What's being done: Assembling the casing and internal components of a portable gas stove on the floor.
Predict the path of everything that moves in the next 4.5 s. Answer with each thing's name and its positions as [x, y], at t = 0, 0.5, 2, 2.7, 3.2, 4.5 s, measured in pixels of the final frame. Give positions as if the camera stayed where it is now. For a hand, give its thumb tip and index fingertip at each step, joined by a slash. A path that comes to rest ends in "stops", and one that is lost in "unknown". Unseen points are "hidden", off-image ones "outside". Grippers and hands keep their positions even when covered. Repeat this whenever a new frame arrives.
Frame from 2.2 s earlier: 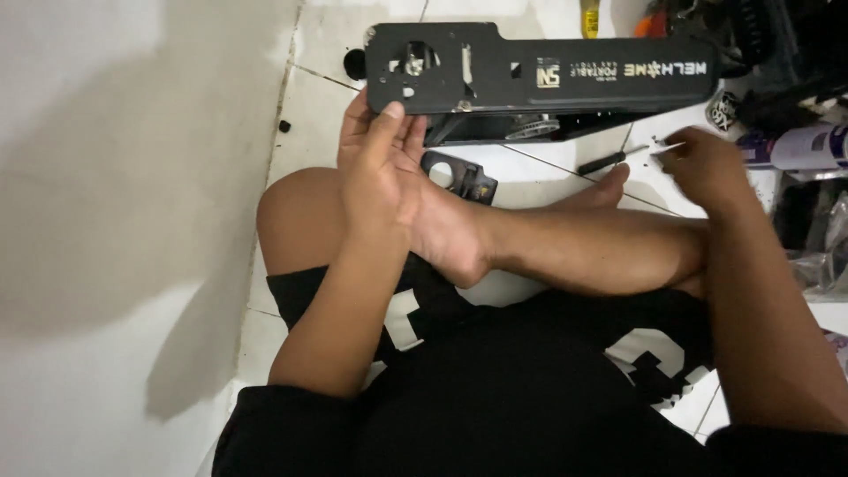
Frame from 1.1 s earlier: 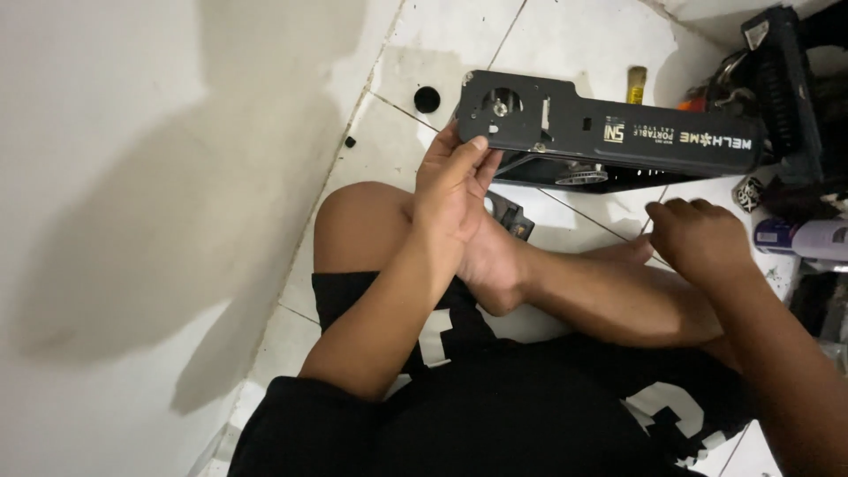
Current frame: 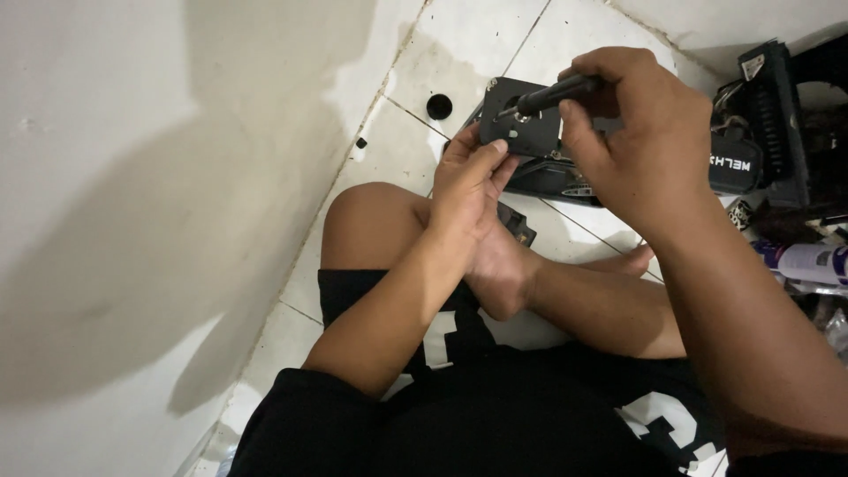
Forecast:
black portable gas stove frame: [610, 146] [609, 144] [554, 182] [555, 186] [563, 185] [567, 182]
right hand: [571, 107]/[590, 59] [570, 106]/[585, 54] [517, 83]/[572, 57] [512, 88]/[518, 57] [515, 89]/[592, 76] [553, 105]/[542, 54]

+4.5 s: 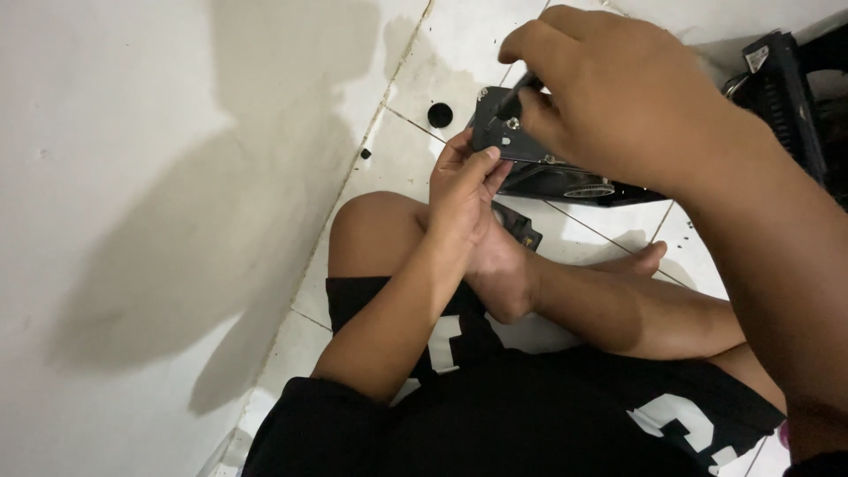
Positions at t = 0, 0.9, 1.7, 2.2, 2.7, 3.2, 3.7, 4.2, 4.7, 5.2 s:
black portable gas stove frame: [563, 178] [564, 176] [543, 181] [549, 178] [555, 179] [544, 176] [594, 138] [615, 141] stops
black-handled screwdriver: [517, 98] [519, 85] [511, 96] [533, 90] [513, 88] [523, 90] [577, 21] [693, 118] [768, 251] [723, 291]
left hand: [489, 155]/[478, 132] [490, 156]/[480, 131] [486, 157]/[478, 130] [490, 156]/[484, 131] [491, 156]/[483, 127] [490, 153]/[484, 125] [493, 152]/[483, 121] [450, 146]/[433, 116] [600, 247]/[584, 245] [496, 188]/[492, 172]
right hand: [534, 99]/[519, 51] [519, 91]/[539, 49] [531, 106]/[530, 61] [496, 94]/[580, 92] [522, 93]/[521, 52] [502, 109]/[548, 83] [600, 30]/outside [740, 141]/[752, 105] outside [746, 240]/[749, 219]

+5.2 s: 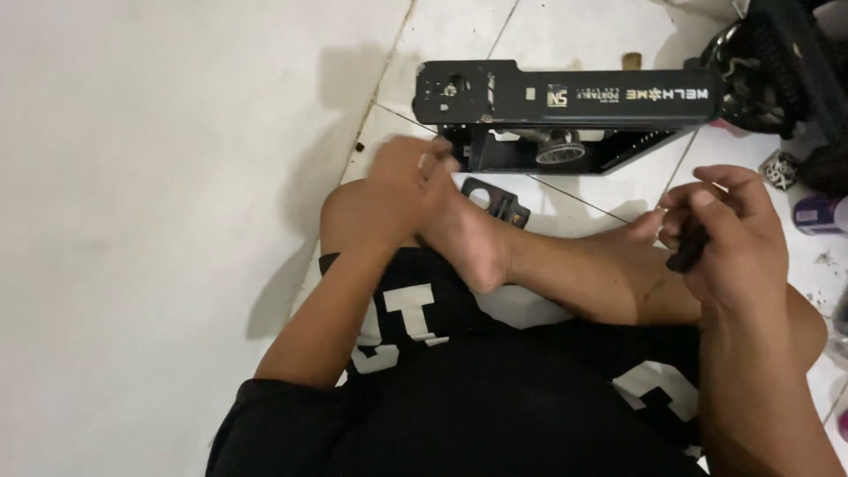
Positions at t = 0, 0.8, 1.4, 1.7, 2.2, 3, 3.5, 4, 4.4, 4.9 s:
black portable gas stove frame: [563, 109] [554, 118] [588, 46] [575, 76] [591, 103] [588, 70] [597, 56] [616, 51] [625, 41] [611, 45]
black-handled screwdriver: [686, 249] [711, 219] [674, 235] [678, 234] [666, 241] [679, 181] [673, 171] [663, 178] [659, 183] [648, 188]
round black control knob: hidden hidden hidden hidden hidden hidden [404, 108] [425, 96] [473, 110] [505, 116]
left hand: [444, 167]/[444, 152] [503, 144]/[530, 95] outside [444, 49]/[465, 58] [478, 162]/[473, 64] [435, 112]/[455, 68] [391, 129]/[398, 87] [422, 118]/[432, 74] [473, 130]/[482, 74] [484, 137]/[490, 112]
right hand: [704, 195]/[708, 173] [705, 196]/[716, 175] [685, 211]/[698, 131] [696, 194]/[695, 150] [732, 178]/[703, 151] [738, 100]/[707, 87] [737, 97]/[709, 84] [741, 114]/[706, 94] [744, 125]/[710, 98] [728, 132]/[697, 107]

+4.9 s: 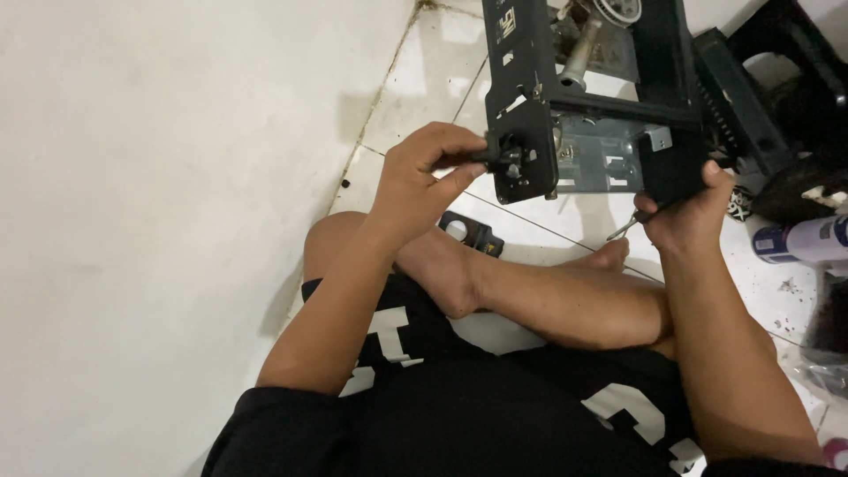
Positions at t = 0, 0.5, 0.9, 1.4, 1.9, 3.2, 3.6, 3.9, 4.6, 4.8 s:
black portable gas stove frame: [596, 82] [582, 86] [571, 81] [572, 81] [573, 81] [569, 79] [572, 80] [584, 82] stops
round black control knob: [496, 152] [496, 160] [467, 154] [465, 158] [466, 161] [456, 153] [447, 163] stops
left hand: [475, 173]/[480, 150] [473, 187]/[487, 178] [442, 178]/[453, 163] [444, 180]/[459, 170] [447, 187]/[460, 167] [442, 172]/[441, 157] [438, 167]/[433, 184] [438, 165]/[442, 175] stops
right hand: [712, 164]/[681, 140] [702, 162]/[669, 141] [699, 161]/[663, 142] [703, 161]/[678, 141] [700, 164]/[672, 143] [693, 167]/[667, 145] [697, 172]/[680, 149] [709, 172]/[694, 141] [697, 174]/[687, 150] [696, 175]/[687, 154]

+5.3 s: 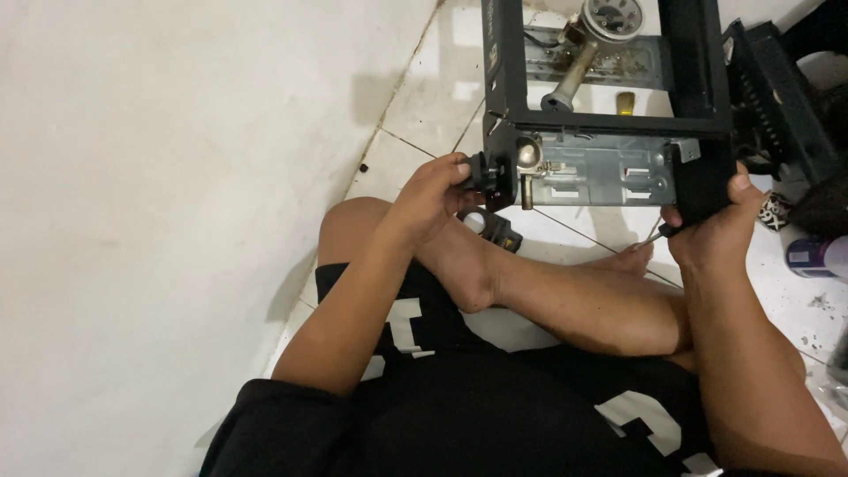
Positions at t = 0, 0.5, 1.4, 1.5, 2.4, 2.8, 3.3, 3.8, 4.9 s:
black portable gas stove frame: [607, 90] [587, 99] [573, 115] [575, 115] [594, 91] [604, 51] [531, 89] [542, 89] [587, 61]
black-handled screwdriver: [665, 229] [657, 225] [649, 227] [648, 228] [676, 193] [687, 148] hidden hidden [660, 200]
round black control knob: [478, 172] [488, 174] [481, 174] [482, 172] [489, 167] [499, 166] [534, 192] [576, 189] [570, 151]
left hand: [461, 170]/[472, 172] [477, 173]/[483, 180] [470, 176]/[478, 172] [470, 176]/[477, 172] [479, 160]/[489, 164] [490, 163]/[500, 163] [528, 186]/[529, 189] [567, 187]/[571, 186] [551, 151]/[553, 127]
right hand: [739, 179]/[717, 155] [725, 166]/[691, 147] [682, 166]/[651, 158] [684, 166]/[654, 157] [688, 123]/[676, 115] [684, 94]/[663, 108] [605, 141]/[603, 136] [586, 172]/[584, 164] [665, 161]/[673, 151]

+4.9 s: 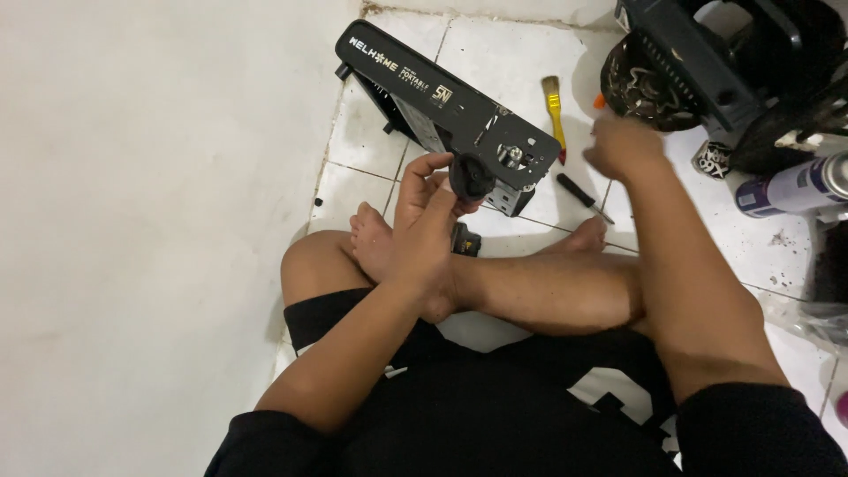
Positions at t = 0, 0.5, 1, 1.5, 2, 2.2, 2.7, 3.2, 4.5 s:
round black control knob: [470, 176] [491, 126] [521, 145] [510, 155] [512, 142] [509, 144] [511, 141] [509, 141] [518, 147]
left hand: [452, 180]/[448, 157] [479, 170]/[477, 119] [505, 148]/[511, 127] [503, 159]/[508, 134] [492, 147]/[507, 122] [485, 144]/[509, 121] [488, 138]/[509, 116] [491, 135]/[511, 111] [505, 159]/[522, 137]
right hand: [593, 152]/[601, 139] [572, 127]/[559, 102] [561, 141]/[548, 119] [554, 146]/[543, 119] [555, 145]/[544, 117] [557, 140]/[544, 118] [536, 155]/[527, 133] [539, 155]/[524, 129] [575, 113]/[567, 98]

